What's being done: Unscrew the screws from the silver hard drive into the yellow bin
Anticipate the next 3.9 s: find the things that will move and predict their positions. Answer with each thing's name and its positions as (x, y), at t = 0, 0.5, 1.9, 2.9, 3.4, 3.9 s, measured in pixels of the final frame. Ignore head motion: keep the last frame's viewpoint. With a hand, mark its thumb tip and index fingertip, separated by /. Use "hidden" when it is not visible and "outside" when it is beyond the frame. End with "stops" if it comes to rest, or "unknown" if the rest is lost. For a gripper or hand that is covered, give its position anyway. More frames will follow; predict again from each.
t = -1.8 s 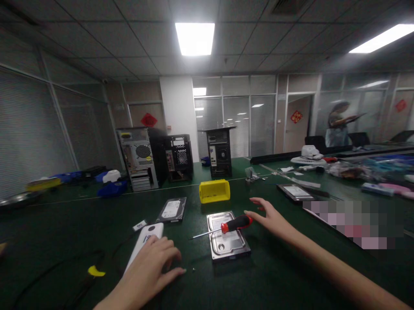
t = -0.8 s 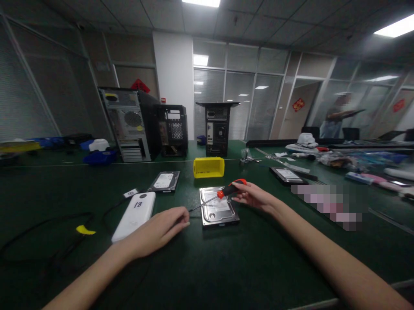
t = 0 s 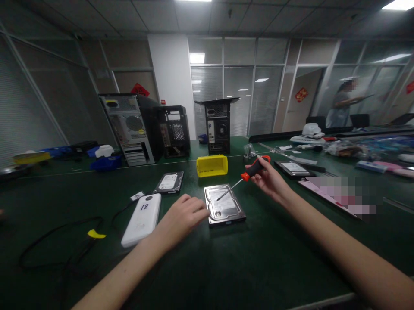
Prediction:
red and black screwdriver: (250, 173) (248, 175) (247, 176) (252, 174) (251, 185) (263, 189)
left hand: (204, 215)/(209, 216) (206, 219)/(211, 218) (205, 221)/(212, 219) stops
right hand: (257, 158)/(254, 163) (255, 160)/(252, 165) (253, 161)/(251, 165) (261, 164)/(254, 166) (253, 172)/(248, 176) (253, 174)/(251, 176)

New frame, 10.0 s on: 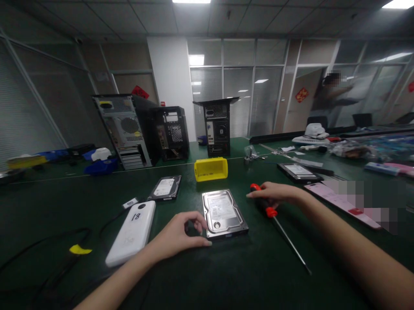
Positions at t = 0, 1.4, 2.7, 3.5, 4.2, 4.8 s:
red and black screwdriver: (270, 210) (214, 183) (209, 185) (209, 187) (196, 187) (196, 189)
right hand: (248, 193)/(256, 196) (207, 163)/(211, 159) (199, 168)/(203, 159) (200, 169)/(204, 159) (182, 169)/(187, 154) (185, 174)/(186, 156)

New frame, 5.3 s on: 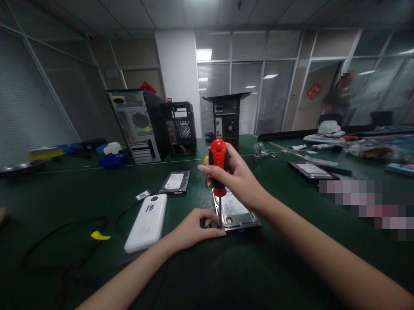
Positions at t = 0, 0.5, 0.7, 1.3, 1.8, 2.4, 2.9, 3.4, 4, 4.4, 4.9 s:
right hand: (201, 169)/(208, 153) (212, 159)/(207, 147) (204, 168)/(206, 149) (203, 171)/(215, 146) (206, 163)/(210, 150) (213, 155)/(209, 151) (203, 166)/(212, 149) (204, 172)/(212, 150) stops

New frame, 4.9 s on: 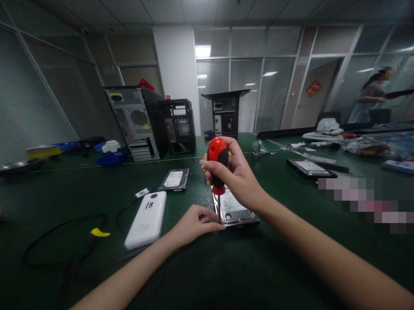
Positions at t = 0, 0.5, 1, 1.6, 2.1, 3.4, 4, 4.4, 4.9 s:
right hand: (204, 166)/(212, 146) (218, 150)/(209, 135) (216, 149)/(210, 142) (212, 147)/(216, 141) (211, 152)/(223, 140) (196, 158)/(197, 142) (197, 158)/(200, 146) (198, 158)/(206, 143) (201, 151)/(202, 147)

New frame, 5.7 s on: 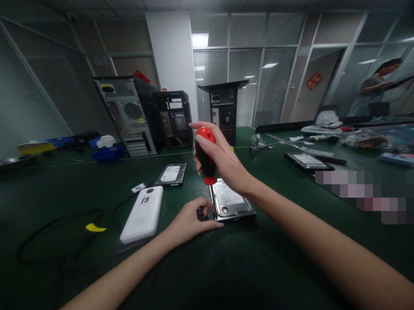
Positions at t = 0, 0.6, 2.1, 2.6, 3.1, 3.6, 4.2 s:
right hand: (196, 138)/(192, 130) (192, 150)/(208, 133) (191, 145)/(206, 134) (193, 144)/(204, 134) (198, 134)/(188, 137) (206, 124)/(193, 139) (199, 133)/(198, 138)

